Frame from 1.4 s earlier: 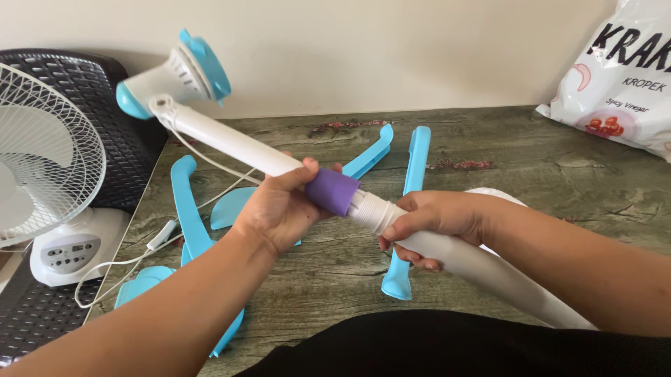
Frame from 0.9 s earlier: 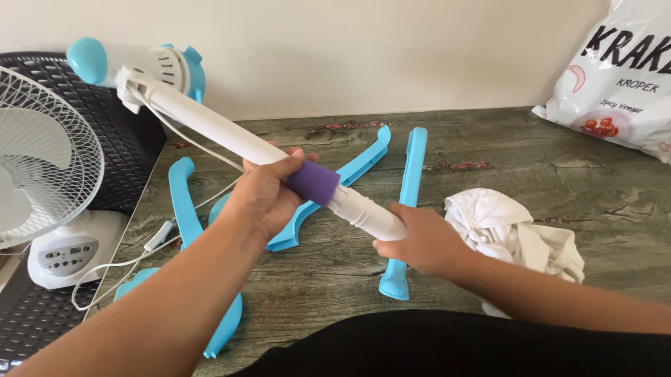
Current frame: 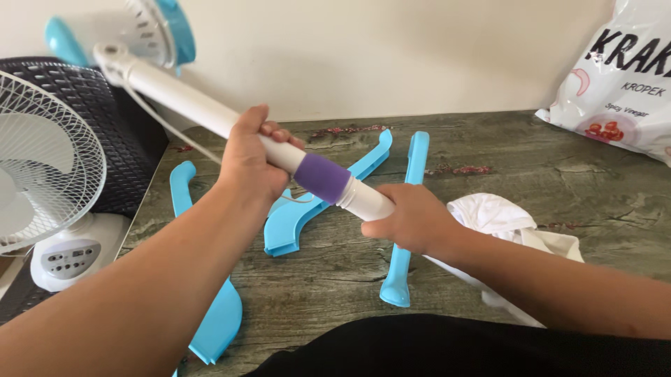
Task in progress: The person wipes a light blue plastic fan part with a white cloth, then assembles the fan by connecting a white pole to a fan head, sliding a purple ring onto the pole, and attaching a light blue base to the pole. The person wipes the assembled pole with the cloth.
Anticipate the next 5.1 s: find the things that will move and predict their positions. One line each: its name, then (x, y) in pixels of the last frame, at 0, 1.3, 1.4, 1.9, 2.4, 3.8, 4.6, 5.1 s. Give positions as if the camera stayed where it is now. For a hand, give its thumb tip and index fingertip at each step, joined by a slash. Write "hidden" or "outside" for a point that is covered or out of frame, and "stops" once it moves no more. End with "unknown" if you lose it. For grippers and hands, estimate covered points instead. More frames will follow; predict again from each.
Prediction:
white fan pole with motor head and purple ring: (322, 178) (324, 146) (324, 150) (333, 142) (325, 148) (337, 128) (338, 122) (333, 116)
left hand: (263, 107)/(258, 126) (290, 157)/(286, 160) (297, 147)/(298, 150) (314, 154)/(303, 151) (309, 155)/(298, 153) (310, 124)/(326, 125) (348, 86)/(339, 104) (344, 88)/(339, 79)
right hand: (365, 232)/(368, 212) (360, 204)/(364, 189) (358, 210)/(363, 193) (367, 204)/(371, 197) (362, 207)/(366, 193) (368, 199)/(372, 195) (361, 193)/(368, 190) (364, 184)/(360, 201)

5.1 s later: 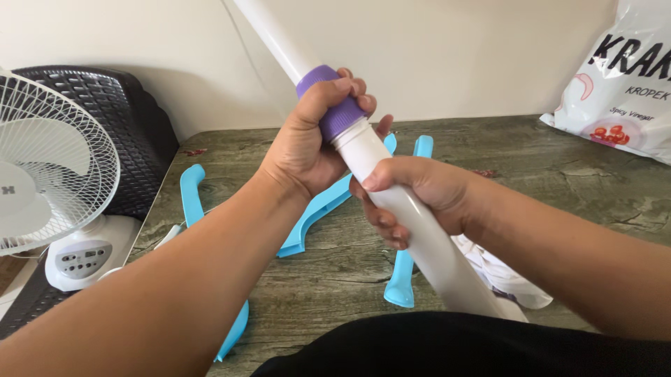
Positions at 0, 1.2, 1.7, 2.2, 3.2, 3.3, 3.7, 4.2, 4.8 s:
white fan pole with motor head and purple ring: (338, 113) (344, 103) (348, 135) (348, 139) (356, 129) (355, 127) (355, 112) (363, 116) (358, 114)
left hand: (348, 85)/(344, 77) (338, 69)/(320, 85) (340, 84)/(339, 107) (330, 98)/(331, 114) (355, 91)/(352, 92) (358, 90)/(354, 97) (344, 76)/(353, 88) (352, 114)/(349, 102) (354, 78)/(361, 84)
right hand: (368, 181)/(365, 198) (373, 170)/(380, 172) (375, 195)/(382, 192) (379, 199)/(383, 195) (389, 192)/(392, 199) (388, 190)/(393, 197) (386, 185)/(392, 184) (395, 186)/(399, 186) (387, 181)/(394, 184)

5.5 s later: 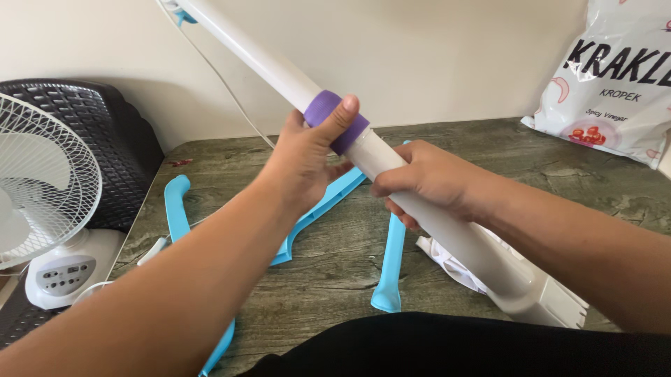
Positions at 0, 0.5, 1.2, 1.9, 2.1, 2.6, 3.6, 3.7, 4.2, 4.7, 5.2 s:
white fan pole with motor head and purple ring: (340, 123) (341, 141) (347, 144) (337, 137) (339, 133) (340, 122) (347, 122) (355, 113) (348, 124) (354, 133) (348, 154)
left hand: (344, 99)/(330, 105) (349, 140)/(328, 120) (354, 104)/(328, 99) (347, 103)/(314, 92) (351, 102)/(326, 82) (311, 123)/(314, 111) (360, 98)/(353, 89) (360, 71)/(347, 90) (363, 95)/(350, 85) (359, 103)/(346, 110) (361, 124)/(341, 115)
right hand: (375, 190)/(378, 187) (379, 204)/(383, 201) (380, 197)/(379, 211) (369, 210)/(371, 188) (374, 213)/(372, 202) (388, 203)/(378, 182) (383, 205)/(376, 195) (387, 196)/(377, 181) (384, 208)/(378, 197) (385, 209)/(383, 189) (390, 226)/(380, 218)

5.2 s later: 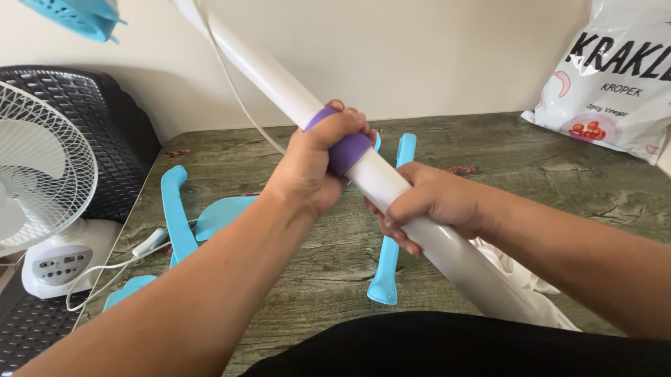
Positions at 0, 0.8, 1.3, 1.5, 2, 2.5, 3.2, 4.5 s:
white fan pole with motor head and purple ring: (347, 149) (344, 146) (335, 174) (332, 177) (367, 139) (417, 131) (410, 150) (406, 171)
white cloth: (511, 267) (511, 267) (511, 267) (511, 267) (511, 267) (479, 241) (493, 196) (474, 229)
left hand: (360, 119)/(340, 110) (340, 112)/(332, 125) (341, 140)/(328, 140) (338, 148)/(320, 140) (274, 53)/(280, 63) (334, 53)/(333, 62) (388, 112)/(381, 115) (372, 130)/(363, 130)
right hand: (388, 222)/(378, 214) (382, 196)/(397, 170) (370, 232)/(372, 218) (373, 236)/(367, 222) (405, 185)/(410, 139) (529, 251)/(538, 260) (485, 144)/(471, 133) (468, 181)/(457, 183)

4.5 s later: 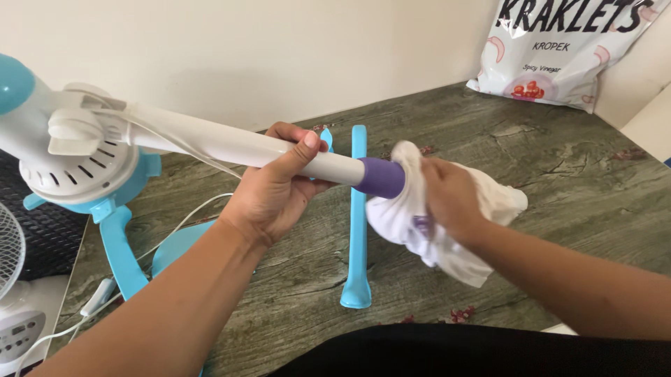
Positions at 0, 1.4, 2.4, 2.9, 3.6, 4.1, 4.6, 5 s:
white fan pole with motor head and purple ring: (356, 173) (322, 181) (329, 180) (401, 179) (338, 176) (330, 171) (350, 196) (332, 182)
white cloth: (435, 220) (475, 238) (552, 193) (304, 220) (429, 221) (382, 212) (475, 232) (393, 172)
left hand: (312, 137)/(305, 137) (250, 137)/(248, 142) (157, 124)/(159, 148) (243, 133)/(252, 154) (216, 117)/(210, 136) (202, 105)/(199, 125) (190, 132)/(200, 155) (198, 133)/(195, 155)
right hand: (428, 165)/(419, 168) (502, 204)/(495, 207) (571, 125)/(564, 119) (292, 174)/(286, 140) (419, 162)/(413, 171) (397, 162)/(396, 170) (475, 180)/(481, 188) (353, 119)/(347, 131)

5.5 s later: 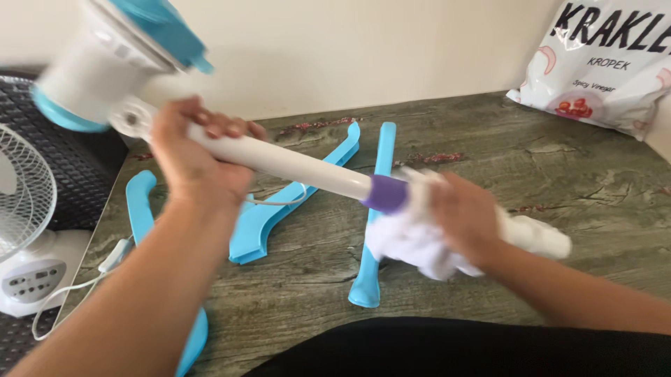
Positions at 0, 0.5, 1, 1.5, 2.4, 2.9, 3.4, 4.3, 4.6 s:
white fan pole with motor head and purple ring: (354, 185) (354, 175) (350, 190) (343, 192) (367, 162) (326, 112) (343, 172) (326, 179) (311, 170)
white cloth: (421, 232) (425, 241) (429, 247) (394, 266) (492, 258) (425, 175) (511, 242) (518, 247) (529, 216)
left hand: (194, 101)/(196, 124) (178, 53)/(186, 84) (189, 96)/(191, 119) (190, 78)/(192, 100) (207, 45)/(211, 69) (253, 37)/(239, 34) (186, 75)/(175, 76) (133, 71)/(127, 76) (93, 64)/(94, 72)
right hand: (432, 184)/(440, 195) (421, 167)/(414, 187) (409, 239)/(397, 197) (378, 244)/(380, 187) (493, 235)/(490, 201) (378, 162)/(378, 108) (462, 250)/(468, 205) (464, 191)/(475, 184) (497, 172)/(526, 158)

